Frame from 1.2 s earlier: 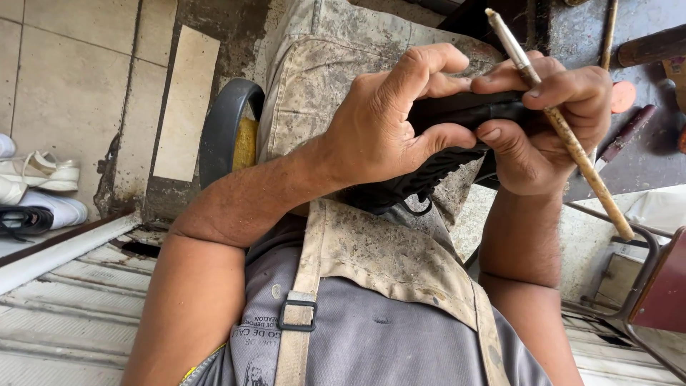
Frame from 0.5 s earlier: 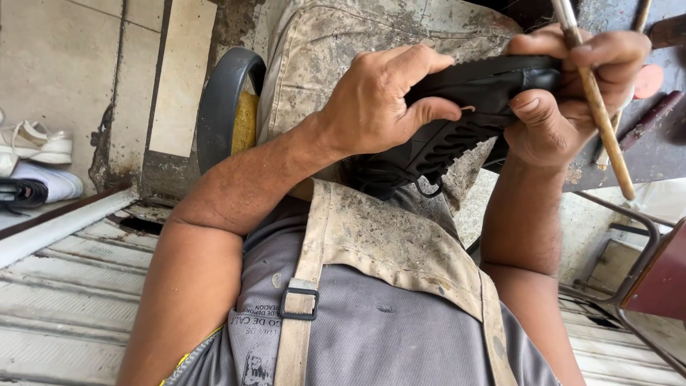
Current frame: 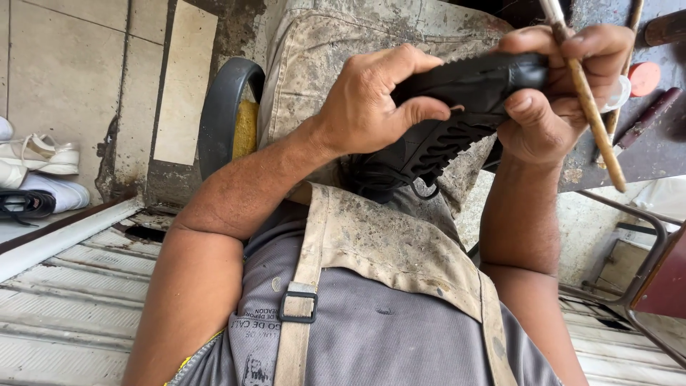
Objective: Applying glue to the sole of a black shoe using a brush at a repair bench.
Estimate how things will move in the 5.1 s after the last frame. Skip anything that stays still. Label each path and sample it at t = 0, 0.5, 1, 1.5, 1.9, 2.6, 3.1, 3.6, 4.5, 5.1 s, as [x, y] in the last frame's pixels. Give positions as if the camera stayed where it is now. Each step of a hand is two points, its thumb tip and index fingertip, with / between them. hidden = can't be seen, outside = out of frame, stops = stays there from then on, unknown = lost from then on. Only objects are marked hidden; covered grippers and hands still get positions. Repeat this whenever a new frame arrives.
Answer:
black lace-up sneaker with pink logo: [445, 127] [397, 102] [388, 95] [400, 113] [408, 119] [409, 120] [409, 124] [414, 127] [412, 125] [410, 121]
wooden-handled glue brush: [584, 91] [490, 108] [460, 108] [492, 110] [504, 112] [499, 110] [518, 115] [522, 114] [521, 112] [514, 106]
left hand: [444, 109]/[437, 67] [416, 57]/outside [406, 25]/outside [439, 67]/[442, 11] [429, 75]/[434, 30] [448, 74]/[445, 30] [437, 96]/[442, 45] [448, 101]/[443, 45] [443, 95]/[445, 48] [440, 89]/[439, 40]
right hand: [517, 98]/[575, 52] [418, 98]/[479, 52] [393, 99]/[450, 62] [425, 109]/[480, 71] [434, 115]/[499, 72] [439, 94]/[494, 80] [449, 110]/[506, 83] [462, 109]/[514, 76] [457, 105]/[509, 80] [456, 102]/[502, 75]

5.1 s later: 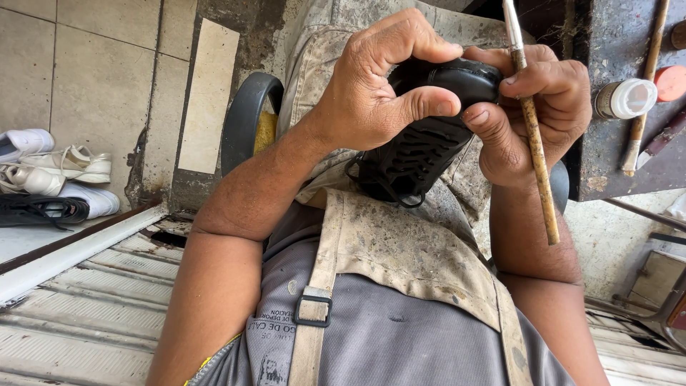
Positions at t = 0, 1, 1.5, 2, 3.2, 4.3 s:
black lace-up sneaker with pink logo: [427, 133] [428, 129] [435, 124] [445, 106] [463, 102] [447, 102]
wooden-handled glue brush: [531, 118] [527, 109] [541, 102] [556, 90] [573, 79] [563, 91]
left hand: [456, 102]/[454, 56] [449, 95]/[456, 42] [450, 107]/[454, 28] [440, 122]/[434, 34] [418, 145]/[420, 76] [406, 116]/[403, 36]
right hand: [472, 114]/[518, 87] [472, 105]/[514, 81] [486, 86]/[529, 65] [508, 65]/[545, 53] [544, 52]/[567, 52] [521, 54]/[555, 48]

